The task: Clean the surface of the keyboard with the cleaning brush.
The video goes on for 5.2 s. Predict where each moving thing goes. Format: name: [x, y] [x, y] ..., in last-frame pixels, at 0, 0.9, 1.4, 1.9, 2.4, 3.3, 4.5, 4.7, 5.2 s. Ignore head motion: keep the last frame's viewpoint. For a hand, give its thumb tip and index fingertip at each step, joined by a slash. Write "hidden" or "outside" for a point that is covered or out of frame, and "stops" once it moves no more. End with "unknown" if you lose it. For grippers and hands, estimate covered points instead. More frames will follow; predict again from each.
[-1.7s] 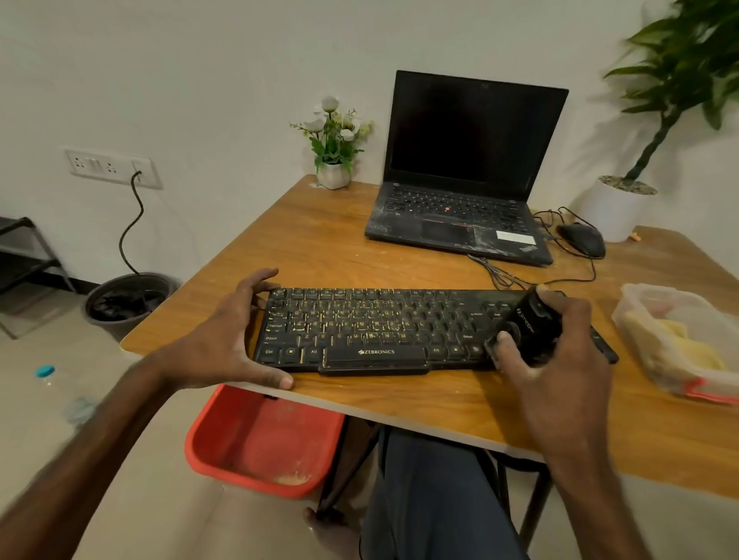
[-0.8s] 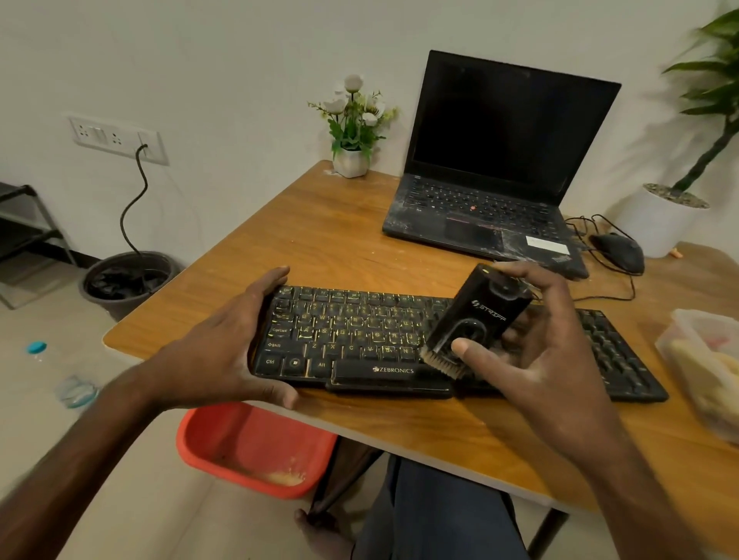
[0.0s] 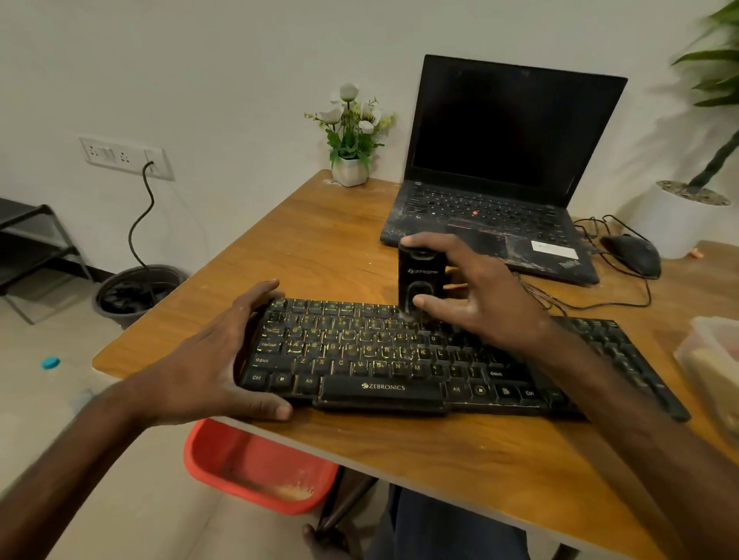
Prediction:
black cleaning brush: [421, 278] [435, 274] [433, 276] [427, 277] [409, 271] [410, 272] [373, 274] [380, 271] [382, 267]
right hand: [420, 298]/[413, 237] [429, 294]/[424, 237] [430, 296]/[419, 242] [421, 297]/[423, 237] [406, 288]/[394, 236] [406, 288]/[394, 236] [370, 291]/[363, 234] [374, 292]/[370, 233] [380, 286]/[368, 231]

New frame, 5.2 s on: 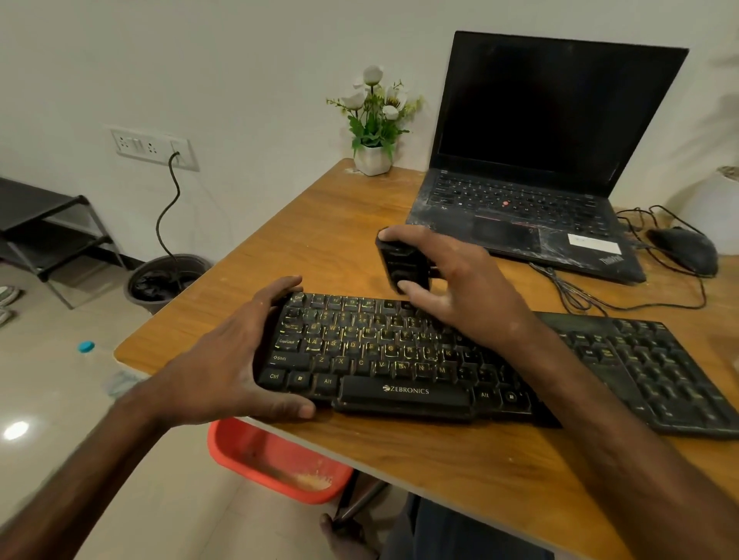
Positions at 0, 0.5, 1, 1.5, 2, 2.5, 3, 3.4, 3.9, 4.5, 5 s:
black cleaning brush: [404, 263] [396, 278] [452, 275] [489, 250] [404, 249] [380, 254] [376, 253] [380, 257] [353, 270] [353, 270] [359, 258]
right hand: [401, 282]/[390, 224] [393, 298]/[384, 235] [447, 297]/[444, 234] [478, 265]/[495, 202] [397, 263]/[417, 206] [371, 270]/[379, 229] [369, 280]/[379, 225] [374, 285]/[382, 227] [349, 297]/[350, 242] [348, 296]/[352, 239] [350, 283]/[359, 228]

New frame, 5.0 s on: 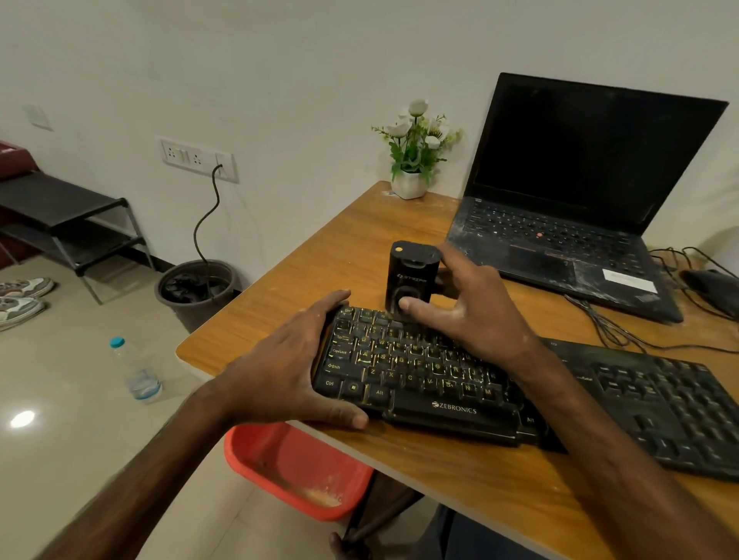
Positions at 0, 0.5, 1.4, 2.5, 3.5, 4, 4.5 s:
black cleaning brush: [411, 279] [402, 274] [365, 266] [422, 282] [413, 289] [460, 295] [533, 315]
left hand: [365, 425]/[353, 287] [365, 426]/[352, 285] [354, 429]/[337, 267] [360, 423]/[339, 267] [359, 426]/[344, 274] stops
right hand: [402, 302]/[412, 251] [397, 296]/[405, 250] [358, 290]/[367, 243] [413, 305]/[418, 256] [400, 316]/[410, 265] [449, 320]/[461, 268] [520, 338]/[536, 285]

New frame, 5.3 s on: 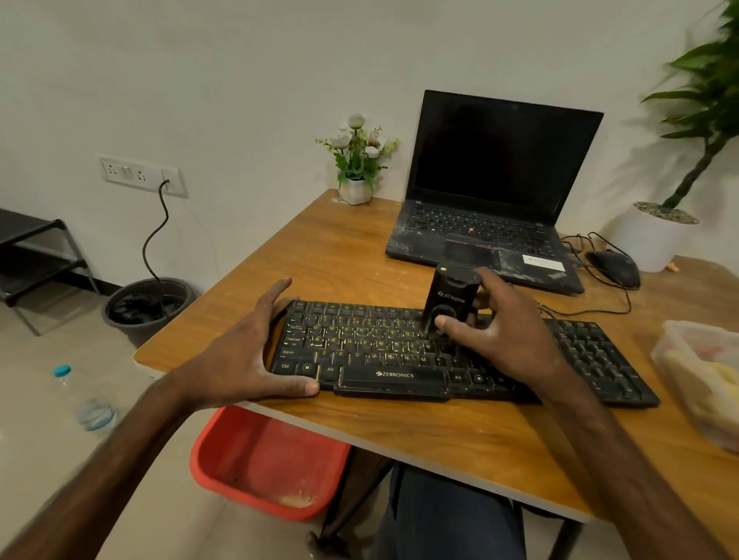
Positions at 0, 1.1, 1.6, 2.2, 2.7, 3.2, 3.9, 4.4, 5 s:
black cleaning brush: [449, 299] [449, 304] [448, 305] [415, 326] [423, 298] [454, 296] [421, 324] [418, 287] [411, 307]
right hand: [437, 322]/[452, 277] [438, 312]/[452, 276] [437, 320]/[456, 267] [408, 347]/[418, 290] [412, 322]/[424, 267] [439, 311]/[460, 263] [410, 346]/[422, 290] [407, 310]/[420, 257] [403, 328]/[414, 276]

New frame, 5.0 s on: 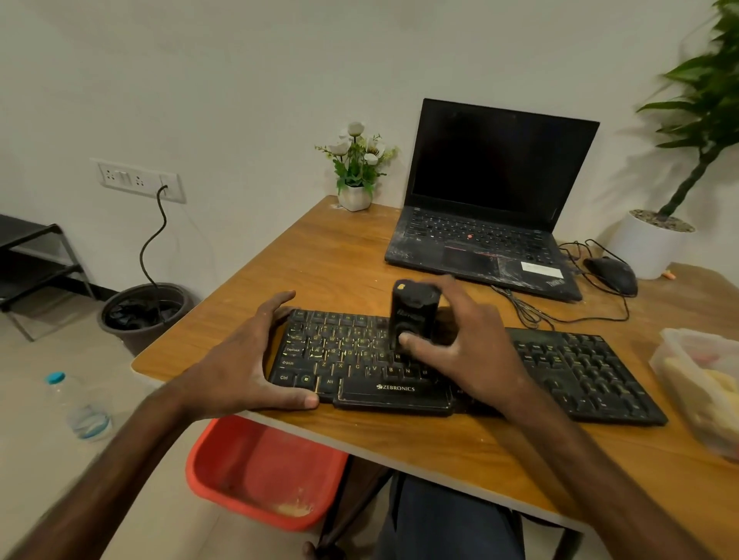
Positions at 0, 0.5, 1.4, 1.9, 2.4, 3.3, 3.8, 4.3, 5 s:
black cleaning brush: [412, 315] [397, 342] [416, 324] [437, 297] [424, 314] [486, 288] [411, 305] [369, 339] [415, 292]
right hand: [404, 337]/[415, 284] [388, 367]/[396, 308] [407, 346]/[418, 290] [422, 314]/[439, 266] [413, 336]/[424, 283] [475, 297]/[512, 246] [401, 326]/[415, 259] [366, 362]/[361, 296] [405, 307]/[413, 251]

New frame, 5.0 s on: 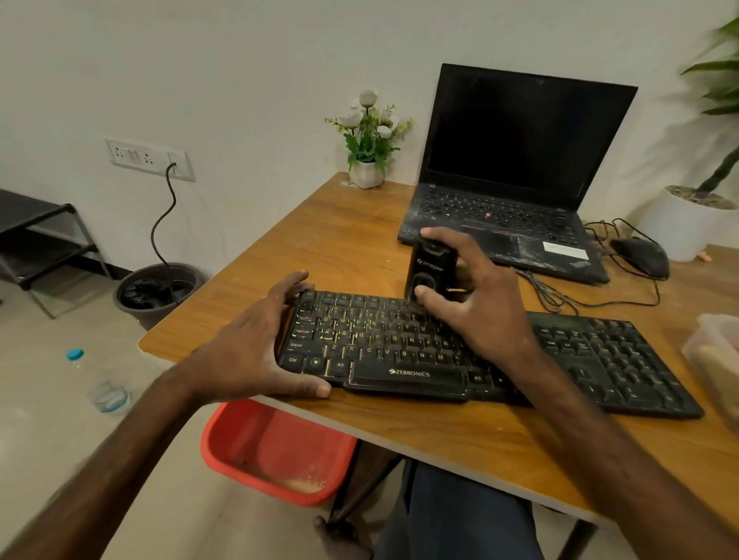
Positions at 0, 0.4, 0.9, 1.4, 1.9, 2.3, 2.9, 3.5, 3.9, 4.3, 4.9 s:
black cleaning brush: [430, 272] [442, 267] [473, 257] [398, 279] [407, 270] [388, 297] [424, 260] [396, 279] [387, 280] [379, 296] [373, 296]
left hand: [327, 396]/[311, 267] [327, 396]/[310, 269] [333, 296]/[324, 247] [332, 256]/[330, 271] [342, 256]/[320, 290] [341, 256]/[314, 288] [340, 255]/[313, 288] stops
right hand: [419, 289]/[429, 229] [429, 278]/[447, 219] [465, 256]/[463, 247] [391, 303]/[393, 237] [400, 293]/[399, 232] [387, 319]/[378, 257] [413, 283]/[427, 217] [389, 301]/[387, 237] [382, 302]/[375, 239] [378, 312]/[363, 249] [374, 316]/[356, 250]

